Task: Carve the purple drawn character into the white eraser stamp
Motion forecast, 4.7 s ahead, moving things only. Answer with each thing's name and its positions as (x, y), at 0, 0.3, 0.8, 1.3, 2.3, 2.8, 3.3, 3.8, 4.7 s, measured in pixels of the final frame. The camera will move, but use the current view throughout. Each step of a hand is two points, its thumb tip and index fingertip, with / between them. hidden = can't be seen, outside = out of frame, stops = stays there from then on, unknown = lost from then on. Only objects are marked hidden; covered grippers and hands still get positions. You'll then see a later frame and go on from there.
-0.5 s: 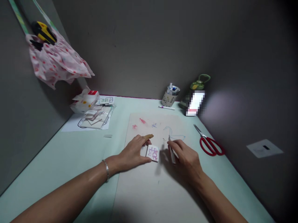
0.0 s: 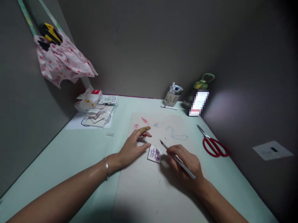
white eraser stamp with purple character: (154, 154) (154, 154) (154, 154) (154, 154) (154, 154) (154, 154) (154, 154) (155, 153) (161, 141)
silver craft knife: (179, 160) (178, 162) (176, 164) (174, 165) (176, 168) (182, 157) (175, 148) (169, 150) (181, 142)
left hand: (149, 144)/(149, 128) (147, 139)/(148, 126) (149, 141)/(149, 127) (149, 144)/(150, 129) (147, 143)/(149, 129) (147, 140)/(147, 128) (144, 131)/(145, 121) (146, 134)/(151, 124) (157, 152)/(164, 131)
right hand: (171, 154)/(166, 152) (171, 156)/(165, 153) (170, 158)/(163, 156) (168, 160)/(161, 158) (169, 162)/(161, 161) (174, 152)/(167, 146) (164, 159)/(164, 140) (161, 159)/(160, 144) (170, 145)/(171, 133)

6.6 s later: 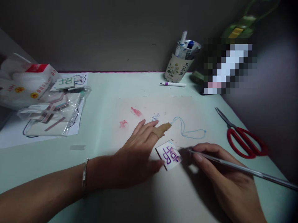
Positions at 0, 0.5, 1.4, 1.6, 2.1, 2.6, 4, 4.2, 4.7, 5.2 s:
silver craft knife: (240, 167) (235, 161) (225, 163) (224, 164) (225, 166) (225, 166) (225, 168) (225, 167) (229, 162) (227, 168)
left hand: (164, 161)/(171, 127) (163, 163)/(172, 132) (164, 163)/(170, 134) (164, 162)/(169, 133) (164, 162)/(170, 134) (164, 161)/(170, 135) (164, 162)/(170, 137) (166, 162)/(170, 137) (161, 164)/(176, 138) (166, 167)/(171, 141)
right hand: (196, 154)/(194, 153) (192, 153)/(192, 158) (186, 154)/(188, 161) (184, 154)/(186, 160) (185, 156)/(187, 161) (183, 155)/(186, 163) (183, 156)/(188, 166) (184, 157)/(188, 166) (185, 155)/(189, 164) (186, 157)/(191, 168)

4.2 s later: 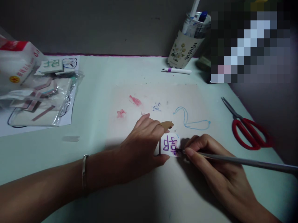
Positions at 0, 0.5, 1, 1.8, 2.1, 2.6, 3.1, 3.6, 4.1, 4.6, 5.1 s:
white eraser stamp with purple character: (169, 145) (170, 150) (170, 152) (170, 152) (170, 151) (171, 151) (176, 155) stops
silver craft knife: (237, 160) (242, 155) (239, 162) (238, 165) (238, 166) (241, 166) (246, 165) (248, 168) (245, 169) (244, 175) (243, 178)
left hand: (167, 153)/(172, 127) (162, 156)/(179, 128) (167, 158)/(174, 132) (166, 159)/(174, 132) (166, 158)/(174, 132) (170, 161)/(172, 130) (166, 161)/(187, 129) (169, 164)/(188, 135) (164, 161)/(187, 134) (165, 161)/(181, 132) (164, 162)/(182, 133)
right hand: (188, 148)/(192, 158) (189, 146)/(193, 156) (190, 149)/(196, 160) (190, 149)/(196, 162) (189, 150)/(196, 162) (190, 151)/(195, 162) (191, 152)/(198, 162) (190, 154)/(195, 162) (188, 153)/(196, 162) (190, 153)/(198, 165) (190, 156)/(197, 167)

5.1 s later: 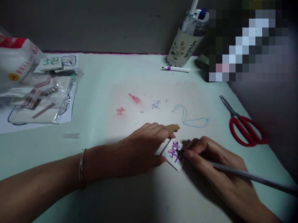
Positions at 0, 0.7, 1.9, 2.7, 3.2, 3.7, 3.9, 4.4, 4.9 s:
silver craft knife: (237, 172) (238, 177) (237, 181) (236, 188) (238, 182) (238, 177) (237, 178) (237, 181) (239, 184)
left hand: (163, 158)/(180, 130) (163, 158)/(179, 131) (166, 152)/(185, 134) (166, 152)/(181, 136) (171, 165)/(176, 126) (168, 156)/(185, 130) (168, 155)/(185, 133) (170, 158)/(183, 135) (169, 159)/(183, 131)
right hand: (187, 152)/(194, 162) (187, 152)/(193, 162) (183, 154)/(191, 166) (183, 157)/(190, 168) (182, 155)/(190, 164) (183, 154)/(192, 164) (185, 156)/(193, 166) stops

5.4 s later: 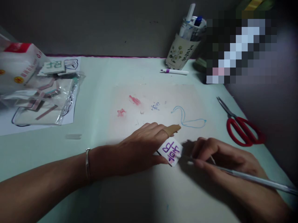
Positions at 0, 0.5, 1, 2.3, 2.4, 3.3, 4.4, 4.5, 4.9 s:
white eraser stamp with purple character: (170, 152) (168, 147) (167, 146) (167, 145) (167, 145) (167, 145) (166, 145) (167, 145) (167, 148)
silver craft knife: (240, 175) (238, 179) (232, 155) (227, 160) (228, 160) (229, 164) (228, 169) (229, 172) (232, 173)
left hand: (171, 163)/(180, 129) (171, 160)/(173, 123) (166, 155)/(173, 123) (167, 158)/(172, 125) (166, 158)/(172, 125) (166, 156)/(172, 126) (167, 154)/(172, 126) (167, 153)/(172, 127) (166, 168)/(178, 129)
right hand: (192, 156)/(201, 165) (193, 156)/(198, 162) (188, 149)/(187, 150) (186, 153)/(185, 156) (186, 153)/(184, 156) (183, 154)/(181, 157) (181, 156)/(181, 159) (181, 157)/(180, 159) (182, 154)/(183, 159)

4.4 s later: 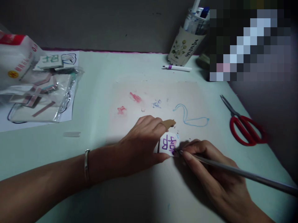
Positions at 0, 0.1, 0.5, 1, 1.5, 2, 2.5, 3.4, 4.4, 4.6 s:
white eraser stamp with purple character: (169, 144) (169, 144) (169, 147) (168, 147) (168, 147) (168, 147) (172, 147) (173, 149) stops
silver craft knife: (235, 170) (236, 174) (239, 174) (237, 176) (236, 178) (236, 180) (241, 168) (242, 173) stops
left hand: (169, 153)/(174, 125) (169, 152)/(175, 125) (168, 167)/(181, 127) (166, 158)/(178, 125) (165, 159)/(177, 125) (165, 158)/(176, 125) (158, 156)/(180, 126) (164, 151)/(181, 125) (168, 165)/(180, 129) (163, 151)/(179, 132)
right hand: (184, 155)/(184, 159) (184, 157)/(183, 159) (185, 153)/(186, 159) (186, 155)/(187, 159) (185, 155)/(186, 160) (184, 154)/(184, 160) (187, 148)/(187, 151) (188, 150)/(189, 157) (186, 149)/(188, 157) (186, 151)/(186, 159)

